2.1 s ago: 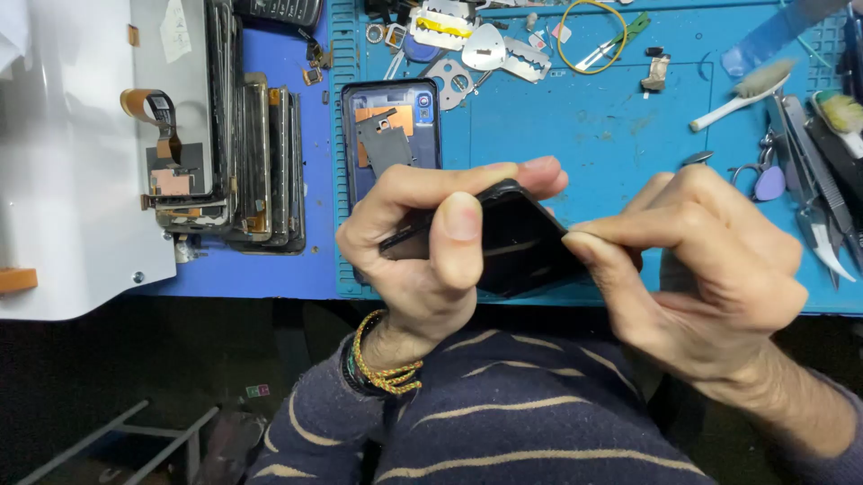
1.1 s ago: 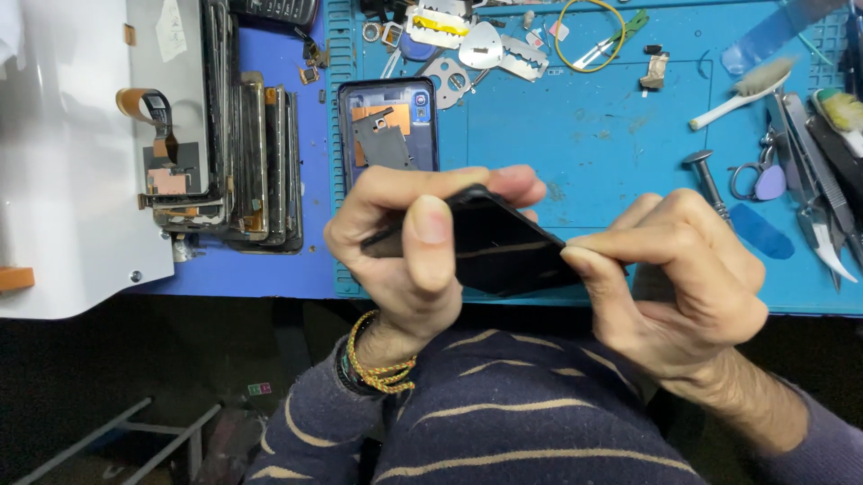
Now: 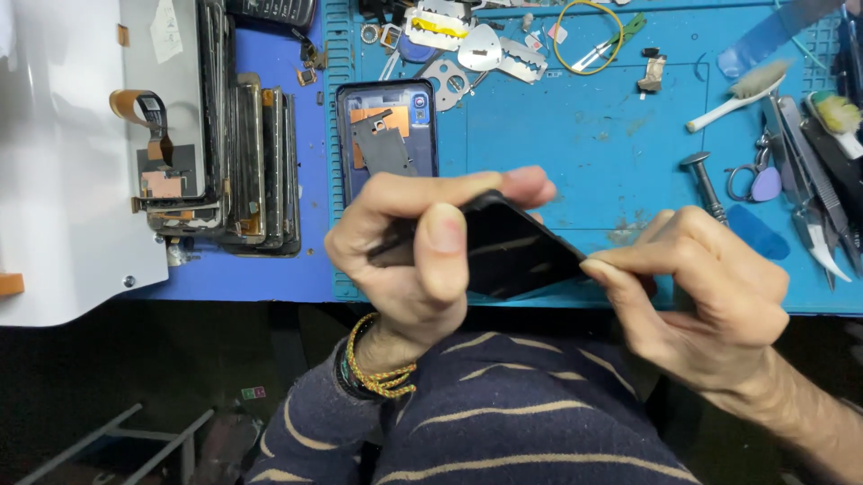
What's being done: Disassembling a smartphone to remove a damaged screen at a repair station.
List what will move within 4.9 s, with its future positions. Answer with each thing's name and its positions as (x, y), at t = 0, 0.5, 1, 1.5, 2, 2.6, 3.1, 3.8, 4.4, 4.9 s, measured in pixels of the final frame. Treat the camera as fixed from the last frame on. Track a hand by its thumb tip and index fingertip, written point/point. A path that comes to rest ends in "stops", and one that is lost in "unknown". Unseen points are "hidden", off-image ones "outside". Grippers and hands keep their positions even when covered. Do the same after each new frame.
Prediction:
black smartphone: (494, 248) (498, 247) (504, 257) (500, 259) (510, 249) (488, 237) (475, 241) (478, 238) (472, 248) (467, 252)
small thin metal blade: (581, 260) (585, 257) (579, 249) (571, 241) (563, 232) (582, 249) hidden hidden hidden hidden
left hand: (447, 205)/(473, 207) (446, 196)/(474, 199) (472, 219)/(496, 211) (463, 222)/(489, 212) (482, 211)/(500, 202) (431, 192)/(459, 187) (419, 200)/(445, 194) (422, 187)/(450, 179) (395, 202)/(425, 190) (417, 213)/(445, 206)
right hand: (594, 254)/(610, 249) (592, 248)/(616, 246) (564, 224)/(598, 228) (551, 225)/(589, 225) (581, 227)/(604, 219) (594, 250)/(609, 248) (542, 208)/(567, 206) (569, 226)/(587, 222) (556, 227)/(569, 226) (476, 192)/(505, 178)

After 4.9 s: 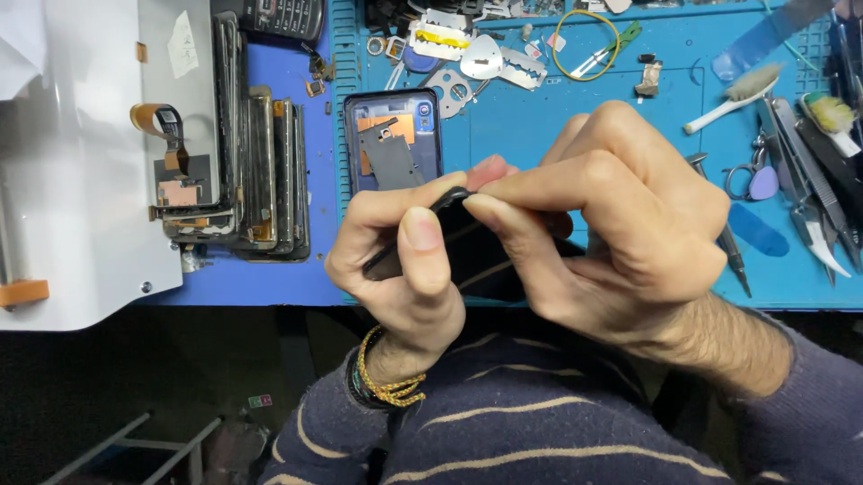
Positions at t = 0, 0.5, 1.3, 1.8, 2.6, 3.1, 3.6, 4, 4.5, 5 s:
black smartphone: (469, 248) (470, 240) (477, 241) (490, 248) (474, 240) (471, 242) (473, 241) (484, 250) (486, 254) (484, 244)
left hand: (421, 210)/(447, 205) (403, 195)/(432, 185) (411, 195)/(442, 188) (453, 208)/(479, 203) (401, 190)/(432, 181) (408, 198)/(439, 190) (421, 198)/(454, 194) (443, 217)/(469, 209) (452, 220)/(474, 200) (413, 201)/(438, 197)
right hand: (477, 189)/(504, 174) (556, 224)/(572, 219) (556, 218)/(576, 216) (510, 187)/(541, 172) (599, 256)/(613, 251) (538, 214)/(561, 211) (518, 207)/(539, 195) (535, 217)/(558, 206) (520, 211)/(548, 194) (604, 255)/(616, 250)

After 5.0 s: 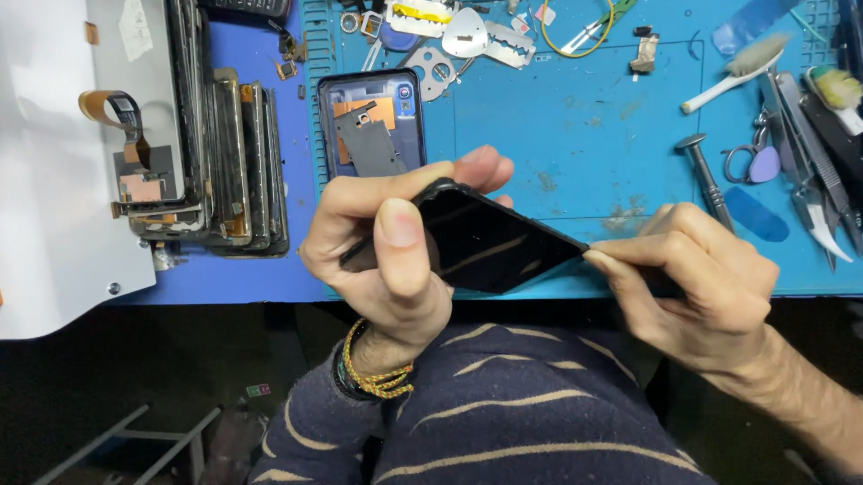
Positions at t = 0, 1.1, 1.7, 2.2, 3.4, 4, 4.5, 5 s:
small thin metal blade: (587, 249) hidden (580, 244) hidden hidden hidden hidden (660, 216)
left hand: (395, 196)/(424, 190) (417, 193)/(448, 187) (377, 179)/(412, 176) (376, 187)/(413, 179) (421, 191)/(456, 193) (435, 209)/(467, 204) (399, 192)/(431, 182) (343, 190)/(380, 172)
right hand: (598, 247)/(610, 241) (519, 198)/(542, 185) (592, 243)/(609, 240) (532, 207)/(551, 205) (513, 191)/(540, 183) (536, 211)/(568, 205) (592, 253)/(609, 244) (659, 223)/(681, 206)

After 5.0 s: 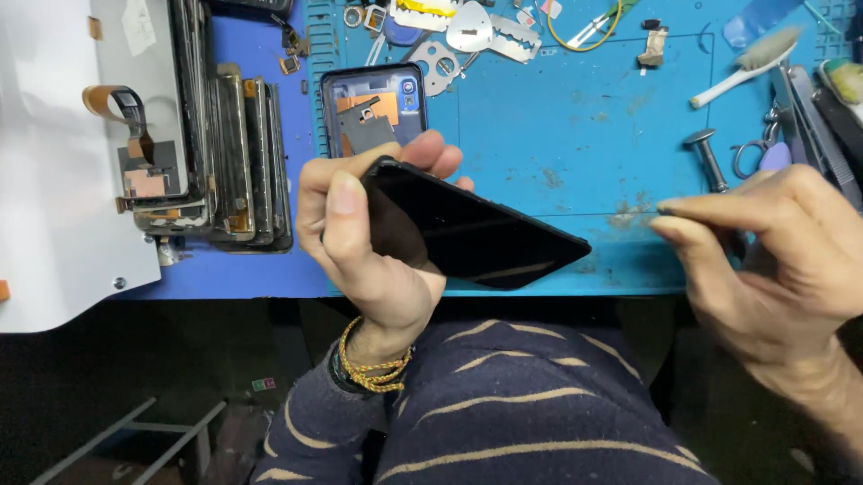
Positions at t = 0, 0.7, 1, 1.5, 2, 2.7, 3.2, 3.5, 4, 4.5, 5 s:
black smartphone: (462, 230) (458, 228) (516, 220) (603, 186) (604, 211) (528, 354) (516, 359) (518, 348) (513, 328) stops
small thin metal blade: (665, 210) (631, 185) hidden hidden hidden (655, 210) (672, 248) (629, 262) (606, 260) (598, 265) (595, 264)
left hand: (340, 177)/(379, 160) (353, 182)/(420, 175) (540, 277)/(530, 155) (649, 361)/(555, 75) (525, 322)/(561, 77) (462, 279)/(594, 353) (441, 304)/(578, 370) (449, 295)/(576, 360) (452, 291)/(565, 343) stops
right hand: (664, 218)/(687, 200) (647, 187)/(662, 165) (626, 194)/(635, 159) (647, 193)/(646, 133) (644, 191)/(664, 132) (657, 214)/(677, 163) (701, 276)/(698, 206) (645, 281)/(643, 270) (615, 263)/(619, 258) (609, 269)/(610, 256) (603, 270)/(605, 260)

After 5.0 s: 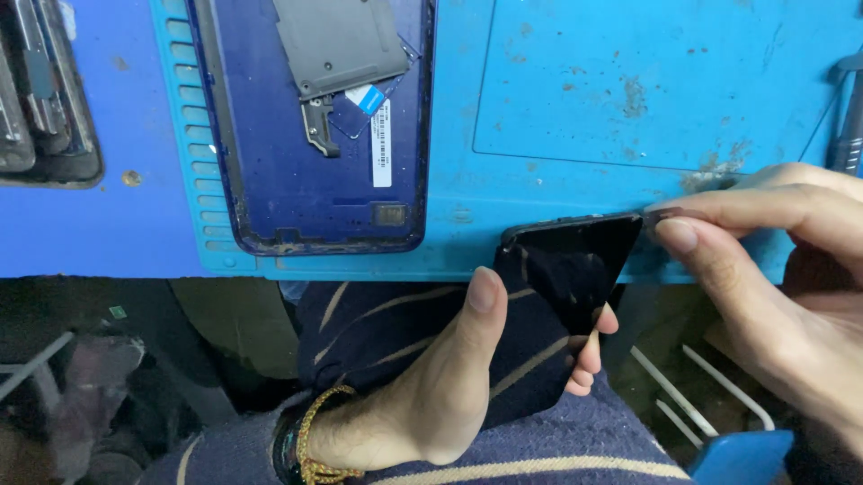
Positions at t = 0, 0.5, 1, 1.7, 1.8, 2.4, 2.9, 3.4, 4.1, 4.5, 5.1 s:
small thin metal blade: (658, 217) (645, 211) (638, 207) (644, 215) (640, 216) (631, 213) hidden hidden hidden hidden hidden
left hand: (474, 260)/(602, 326) (470, 246)/(598, 337) (467, 239)/(594, 344) (470, 242)/(587, 351) (467, 243)/(591, 343) (466, 243)/(590, 344) (466, 237)/(592, 344) (469, 239)/(582, 354) (473, 241)/(586, 346) (465, 245)/(583, 353) (459, 237)/(586, 351)
right hand: (669, 228)/(676, 214) (662, 213)/(671, 202) (657, 206)/(662, 197) (658, 215)/(665, 207) (654, 213)/(660, 208) (654, 209)/(648, 201) (641, 210)/(644, 202) (620, 208)/(619, 199) (630, 213)/(638, 202) (644, 223)/(646, 212) (620, 208)/(612, 200)

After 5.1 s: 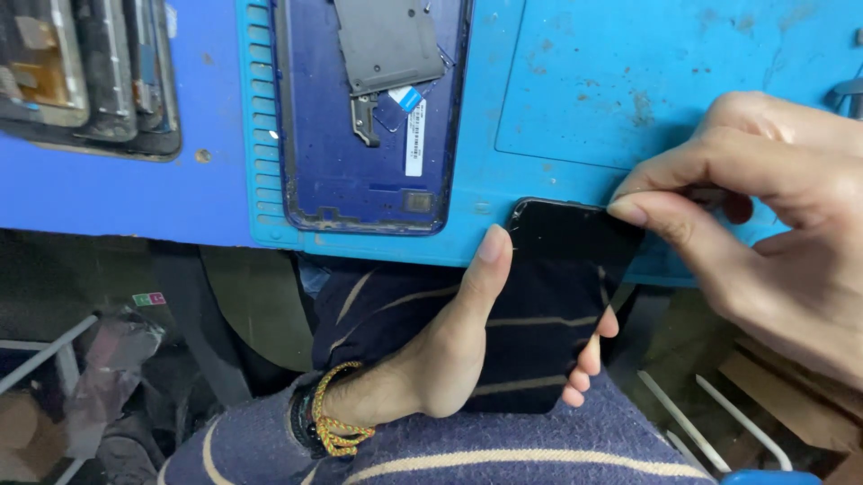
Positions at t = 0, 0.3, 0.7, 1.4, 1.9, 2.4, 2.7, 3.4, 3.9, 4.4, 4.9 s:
left hand: (482, 222)/(597, 338) (481, 226)/(594, 338) (482, 222)/(591, 341) (484, 224)/(595, 338) (485, 223)/(594, 327) (482, 227)/(602, 297) (483, 227)/(598, 290) (486, 223)/(592, 331) (482, 222)/(590, 332) stops
right hand: (633, 202)/(626, 193) (635, 202)/(635, 199) (604, 195)/(601, 191) (637, 199)/(637, 196) (661, 212)/(667, 207) (645, 205)/(655, 204) (662, 201)/(661, 177) (609, 196)/(604, 186) (602, 197)/(601, 184) (610, 211)/(599, 189) (582, 200)/(584, 193)

